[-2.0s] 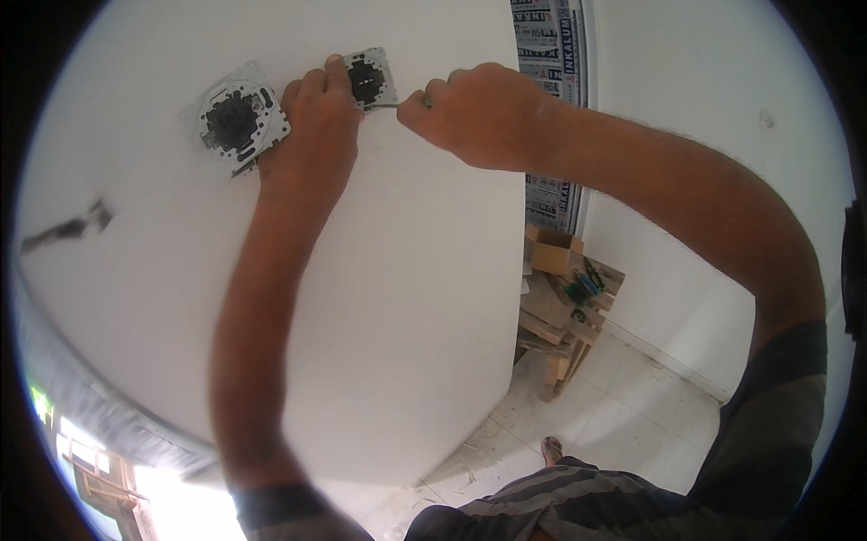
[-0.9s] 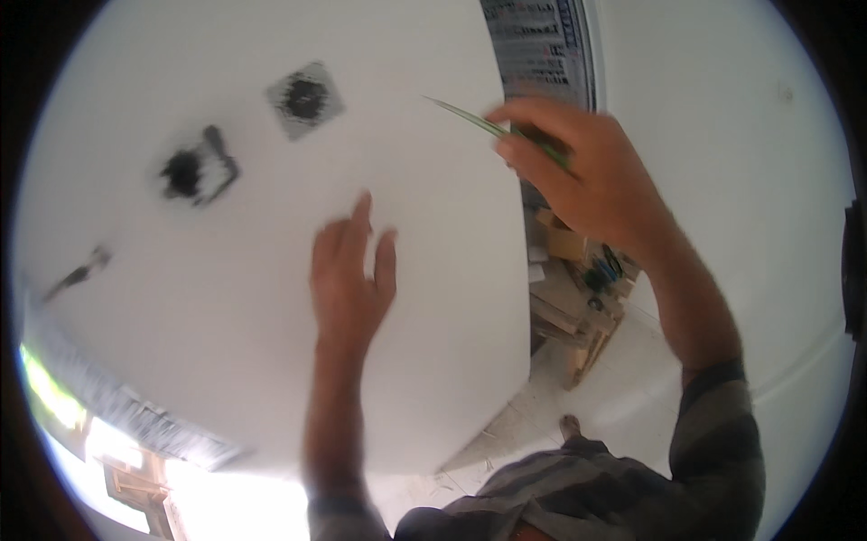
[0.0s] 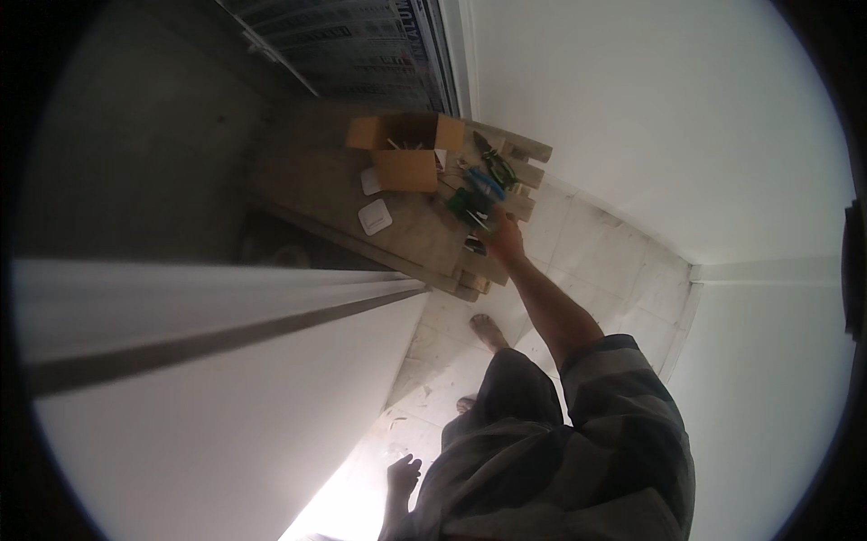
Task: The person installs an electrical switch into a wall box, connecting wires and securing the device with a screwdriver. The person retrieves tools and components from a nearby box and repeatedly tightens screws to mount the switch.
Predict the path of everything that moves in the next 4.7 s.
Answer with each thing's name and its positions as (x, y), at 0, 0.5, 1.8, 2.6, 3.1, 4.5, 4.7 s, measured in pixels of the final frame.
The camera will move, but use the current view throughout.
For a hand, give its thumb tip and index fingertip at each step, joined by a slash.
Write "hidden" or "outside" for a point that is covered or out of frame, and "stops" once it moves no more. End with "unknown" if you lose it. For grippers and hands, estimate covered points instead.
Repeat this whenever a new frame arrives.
slim green screwdriver: (484, 225) (476, 204) (475, 173) (465, 225) (426, 177) (479, 107) (479, 110)
open cardboard box: (406, 151) (406, 151) (406, 151) (406, 151) (410, 147) (447, 100) (447, 102)
white square switch cover: (374, 216) (374, 216) (374, 216) (374, 216) (378, 211) (362, 201) (362, 201)
white square switch cover: (370, 181) (370, 181) (370, 181) (370, 181) (370, 181) (377, 174) (357, 162)
left hand: (419, 461)/(414, 455) (422, 453)/(418, 446) (453, 214)/(428, 198) (435, 210)/(433, 212) (391, 218)/(363, 217) (377, 184)/(367, 171) (358, 167)/(352, 165)
right hand: (481, 234)/(496, 204) (475, 208)/(482, 174) (469, 198)/(478, 196) (466, 231)/(476, 203) (431, 179)/(425, 152) (472, 113)/(474, 107) (471, 119)/(472, 109)

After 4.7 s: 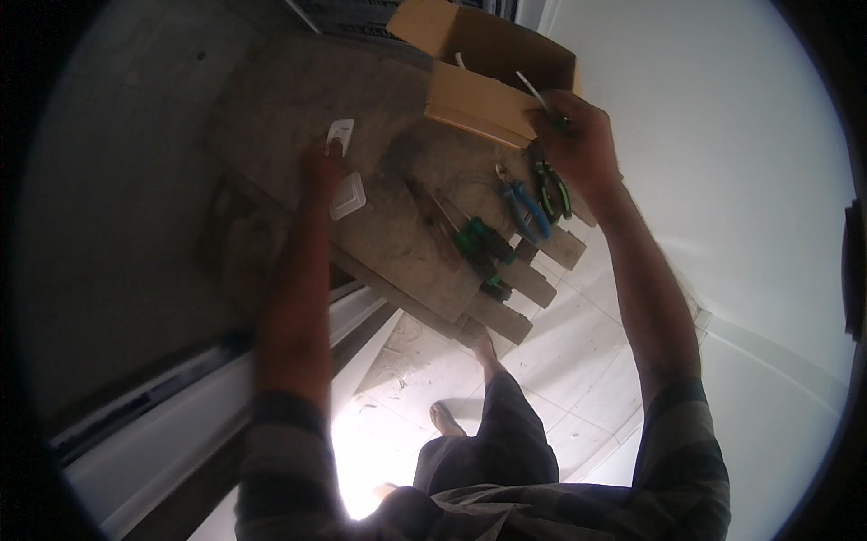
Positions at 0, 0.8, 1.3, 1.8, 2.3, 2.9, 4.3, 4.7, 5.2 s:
slim green screwdriver: (545, 103) (427, 150) (530, 372) (564, 462) (576, 452) (630, 429) (643, 424) (656, 460) (663, 474)
open cardboard box: (493, 77) (410, 169) (301, 221) stops
white square switch cover: (340, 137) (178, 333) stops
green and black screwdriver: (485, 235) (485, 235) (485, 235) (485, 235) (485, 235) (485, 235) (485, 235) (485, 235) (442, 342)
green and black screwdriver: (474, 256) (474, 256) (474, 256) (474, 256) (474, 256) (474, 256) (474, 256) (438, 322) (406, 379)
left hand: (342, 142)/(335, 137) (380, 240)/(366, 217) (416, 489)/(410, 480) (413, 512)/(413, 507) outside outside (489, 495)/(481, 487) (467, 445)/(391, 428) (490, 467)/(416, 455)
right hand: (529, 115)/(532, 98) (442, 155)/(438, 136) (535, 386)/(542, 386) (559, 465)/(558, 466) (574, 454)/(571, 452) (625, 432)/(623, 430) (638, 431)/(635, 426) (651, 467)/(648, 460) (645, 492)/(647, 482)

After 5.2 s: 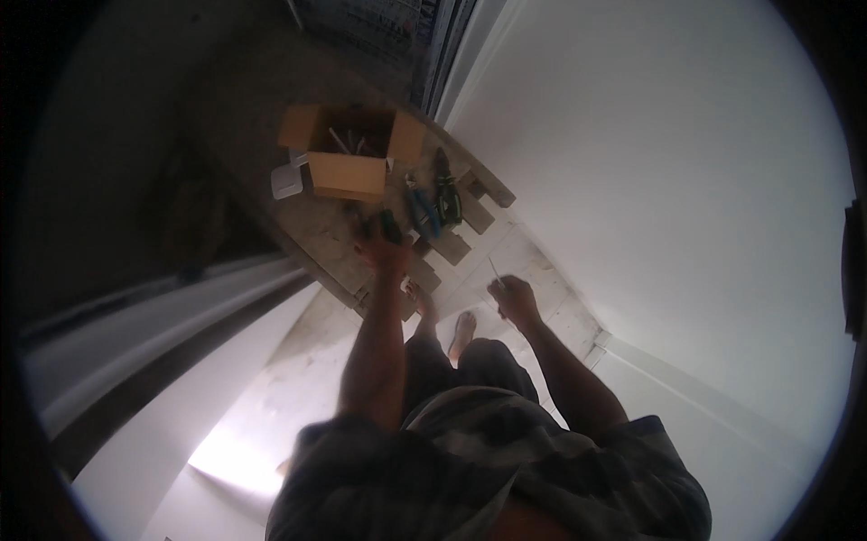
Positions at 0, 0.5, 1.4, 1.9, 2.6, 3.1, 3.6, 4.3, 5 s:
slim green screwdriver: (497, 276) (441, 200) (437, 208) (454, 178) (456, 183) (391, 158) (379, 140) (382, 206) (394, 200)
green and black screwdriver: (389, 225) (369, 205) (371, 199) stops
green and black screwdriver: (376, 210) (365, 211) (401, 215) stops
left hand: (400, 239)/(375, 214) (352, 205)/(363, 201) (358, 211)/(342, 202) (339, 212)/(339, 209) (402, 219)/(397, 218) (378, 228)/(368, 225) (400, 209)/(391, 210) (374, 218)/(362, 217) (362, 222)/(360, 228)
right hand: (489, 287)/(493, 291) (432, 205)/(449, 191) (433, 210)/(452, 187) (443, 195)/(446, 176) (445, 194)/(451, 173) (388, 168)/(384, 139) (379, 147)/(377, 129) (376, 218)/(381, 194) (391, 211)/(394, 199)

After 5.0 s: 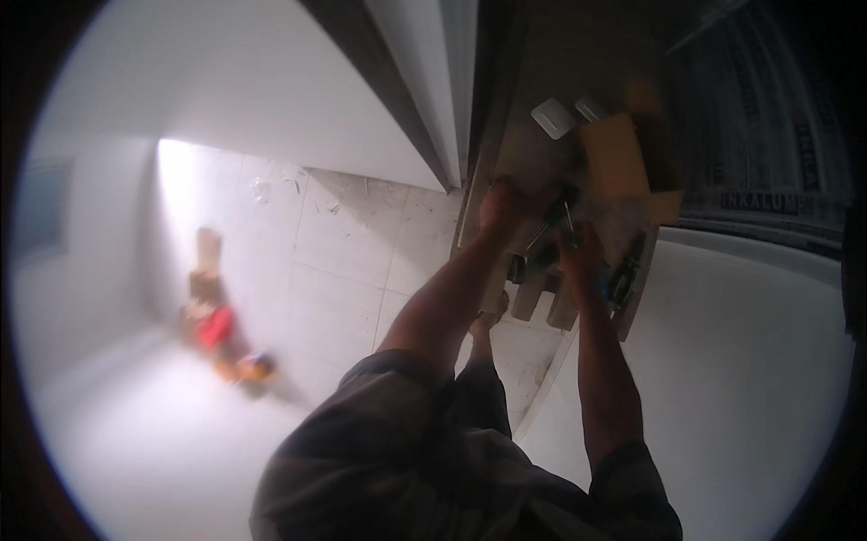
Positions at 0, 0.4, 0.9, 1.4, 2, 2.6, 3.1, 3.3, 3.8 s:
slim green screwdriver: (570, 226) (577, 240) (504, 339) (452, 388) (179, 399) hidden hidden hidden hidden
left hand: (523, 194)/(514, 191) (526, 210)/(523, 204) (476, 340)/(474, 332) (416, 401)/(417, 391) (348, 337)/(356, 331) (288, 245)/(291, 235) (287, 226)/(291, 219) stops
right hand: (556, 231)/(572, 224) (559, 238)/(566, 234) (484, 346)/(482, 341) (430, 395)/(432, 390) (360, 304)/(373, 290) unknown

